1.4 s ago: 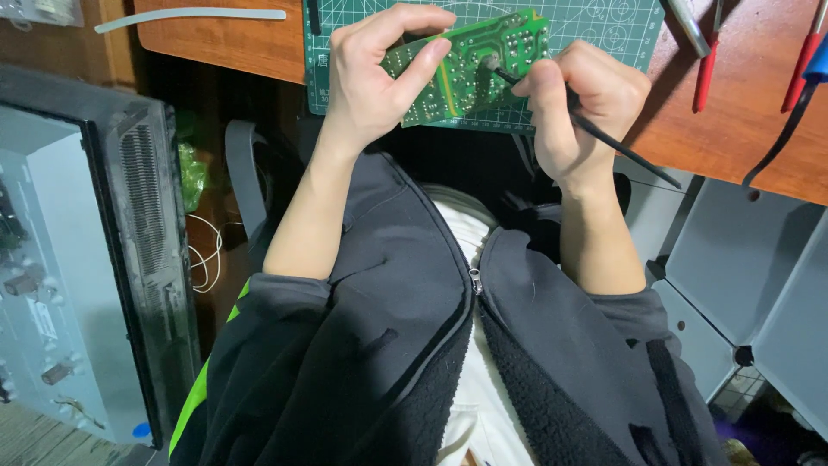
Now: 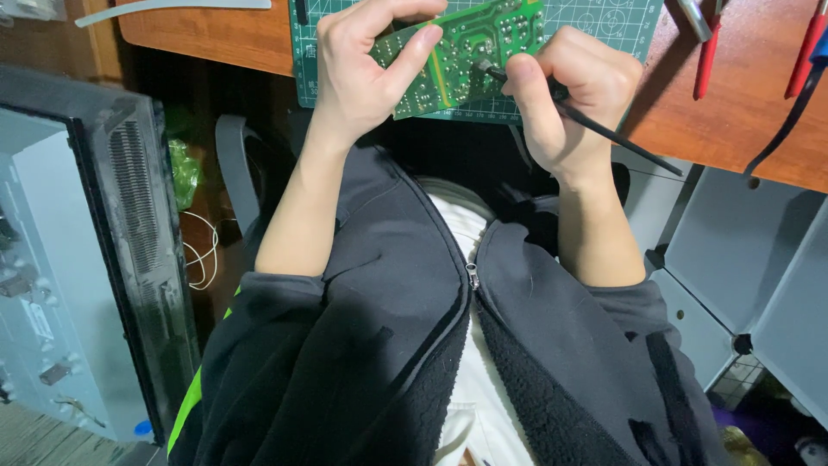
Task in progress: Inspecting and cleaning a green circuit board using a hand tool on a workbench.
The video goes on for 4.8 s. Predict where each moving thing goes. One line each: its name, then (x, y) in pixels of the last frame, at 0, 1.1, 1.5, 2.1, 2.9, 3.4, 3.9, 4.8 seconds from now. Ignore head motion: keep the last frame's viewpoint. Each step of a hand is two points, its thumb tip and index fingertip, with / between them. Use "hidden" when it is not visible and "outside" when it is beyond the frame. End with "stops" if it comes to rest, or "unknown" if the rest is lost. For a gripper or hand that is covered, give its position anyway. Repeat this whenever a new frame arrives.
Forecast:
black long-handled brush: (580, 118) (580, 118) (580, 118) (581, 117) (581, 116) (591, 106) (586, 112) (587, 116)
right hand: (520, 52)/(518, 96) (517, 50)/(516, 96) (516, 50)/(516, 96) (518, 49)/(516, 93) (516, 48)/(515, 92) (554, 35)/(527, 66) (545, 42)/(513, 84) (548, 43)/(516, 85)

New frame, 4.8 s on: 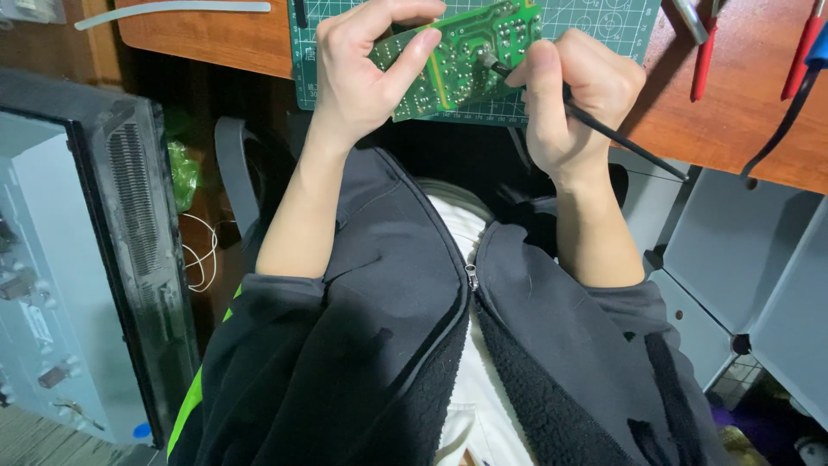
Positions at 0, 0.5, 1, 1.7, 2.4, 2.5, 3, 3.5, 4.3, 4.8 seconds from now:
right hand: (546, 45)/(514, 87) (550, 44)/(517, 83) (534, 46)/(510, 90) (528, 47)/(512, 90) (533, 46)/(512, 90) (534, 48)/(512, 91) (533, 49)/(513, 90) (528, 51)/(514, 89) stops

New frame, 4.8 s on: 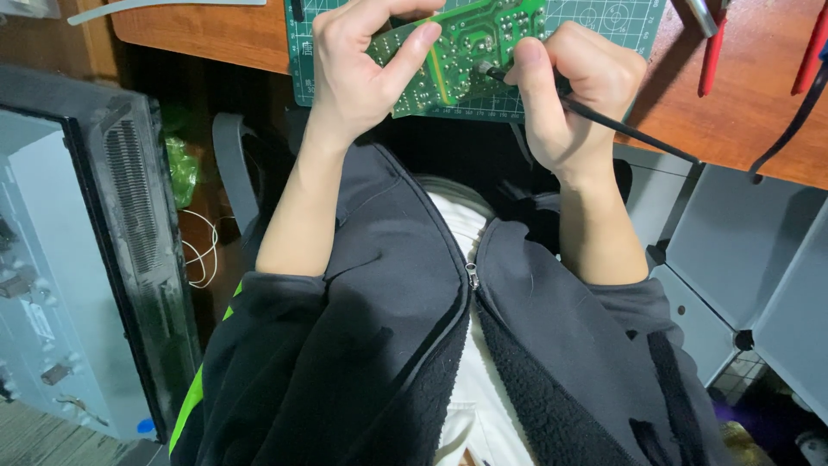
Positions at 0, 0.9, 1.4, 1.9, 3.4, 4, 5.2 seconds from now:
right hand: (529, 45)/(515, 85) (527, 45)/(516, 84) (530, 44)/(516, 84) (548, 39)/(522, 86) (574, 49)/(529, 93) (589, 64)/(539, 99) (569, 68)/(521, 73)

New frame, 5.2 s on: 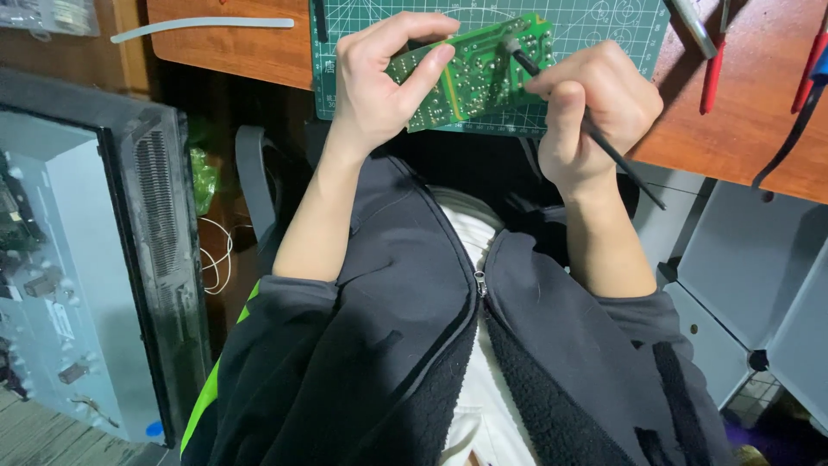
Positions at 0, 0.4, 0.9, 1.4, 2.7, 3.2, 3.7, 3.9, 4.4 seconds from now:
right hand: (573, 86)/(529, 90) (599, 85)/(539, 95) (562, 71)/(535, 114) (558, 72)/(533, 101) (555, 73)/(525, 100) (542, 81)/(532, 115) (530, 75)/(537, 104) (535, 78)/(527, 112) (517, 79)/(532, 105)

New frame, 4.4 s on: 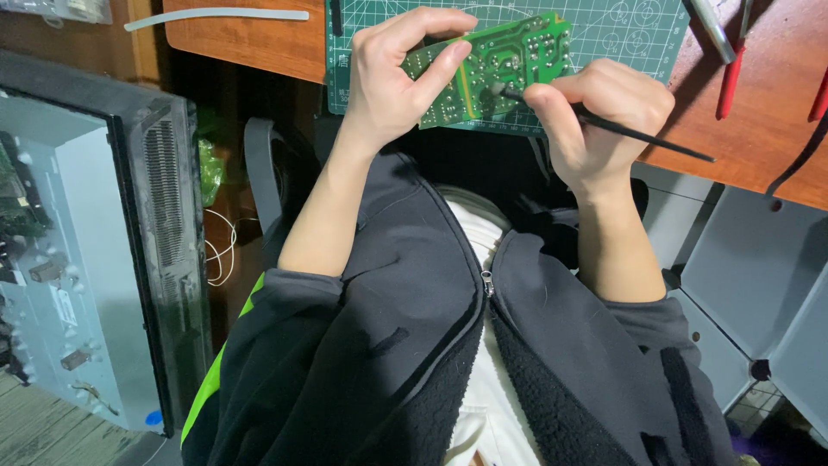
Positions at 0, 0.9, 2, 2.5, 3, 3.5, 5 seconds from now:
right hand: (534, 78)/(546, 105) (567, 75)/(530, 96) (561, 77)/(532, 111) (555, 74)/(537, 111) (551, 73)/(537, 110) (556, 72)/(538, 110) (584, 75)/(543, 111)

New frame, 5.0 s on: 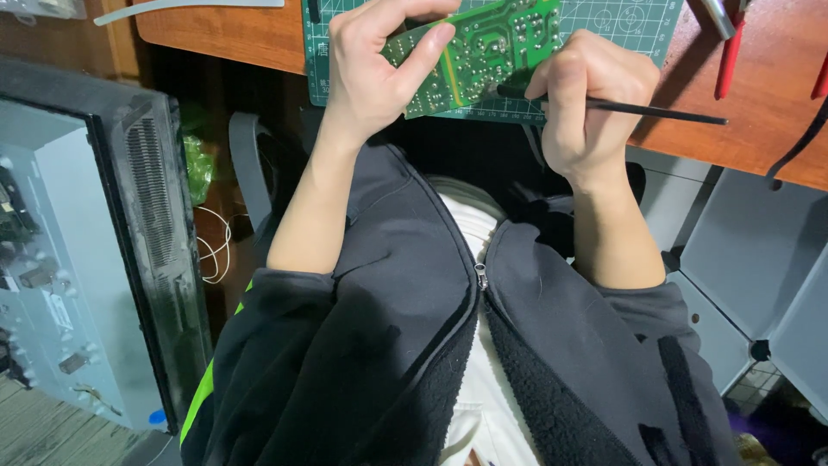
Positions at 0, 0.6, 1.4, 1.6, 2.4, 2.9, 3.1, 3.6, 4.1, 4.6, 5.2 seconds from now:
right hand: (576, 57)/(534, 97) (567, 54)/(536, 100) (574, 48)/(538, 100) (573, 50)/(540, 101) (554, 54)/(544, 104) (554, 52)/(543, 100) (552, 54)/(542, 101) (549, 57)/(544, 96) (539, 62)/(545, 95) (532, 77)/(539, 90) (537, 64)/(534, 96)

